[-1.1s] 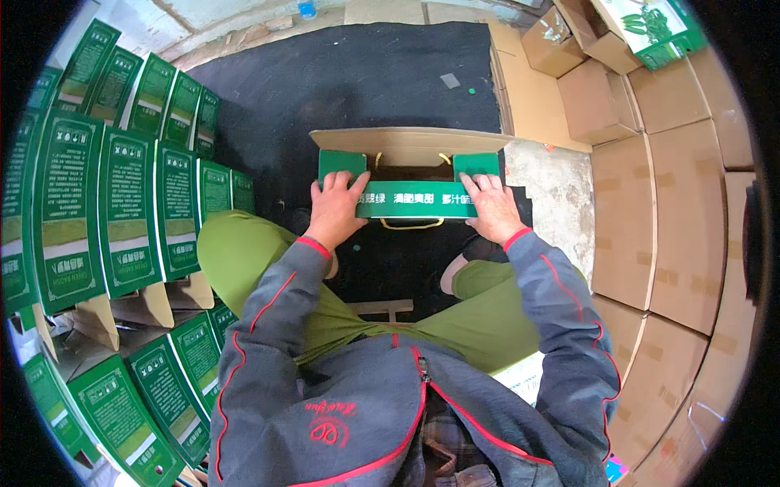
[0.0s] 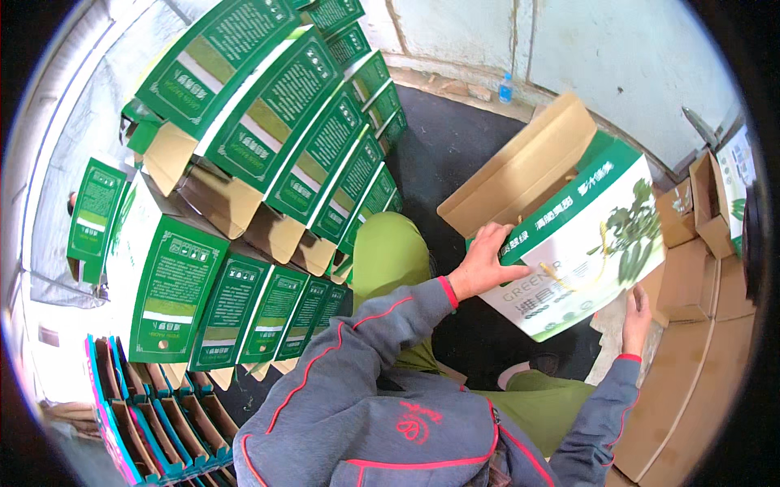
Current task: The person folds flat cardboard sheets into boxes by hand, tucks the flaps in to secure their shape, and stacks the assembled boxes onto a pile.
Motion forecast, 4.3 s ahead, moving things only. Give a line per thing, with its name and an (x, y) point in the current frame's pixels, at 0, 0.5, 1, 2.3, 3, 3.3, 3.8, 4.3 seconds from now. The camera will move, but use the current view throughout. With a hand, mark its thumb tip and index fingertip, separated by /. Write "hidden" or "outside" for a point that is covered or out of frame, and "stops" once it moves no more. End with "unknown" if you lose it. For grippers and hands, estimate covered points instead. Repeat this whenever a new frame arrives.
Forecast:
green and white cardboard gift box with yellow rope handle: (570, 234) (529, 100) (147, 126) (104, 251) stops
left hand: (525, 270)/(513, 226) (441, 181)/(406, 110) (43, 240)/(56, 194) (52, 317)/(53, 305) (191, 293)/(185, 280) (201, 298)/(193, 288) (118, 344)/(94, 354) (86, 315)/(78, 310)
right hand: (631, 293)/(637, 281) (617, 276)/(620, 265) (604, 260)/(606, 247) (591, 266)/(593, 254) (592, 272)/(593, 258) (597, 270)/(598, 254) (589, 272)/(591, 258) (582, 268)/(583, 255)

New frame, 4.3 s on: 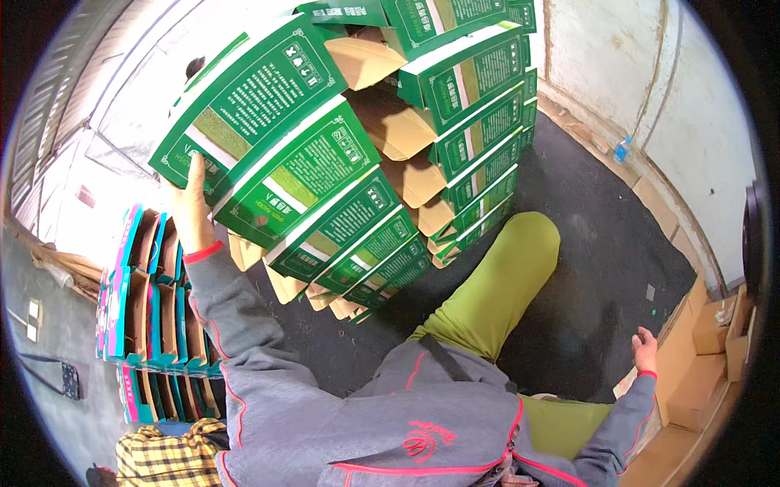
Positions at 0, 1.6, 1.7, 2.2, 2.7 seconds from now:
left hand: (196, 155)/(184, 150) (398, 201)/(410, 188) (419, 257)/(427, 244) (413, 270)/(416, 250) (404, 298)/(401, 279)

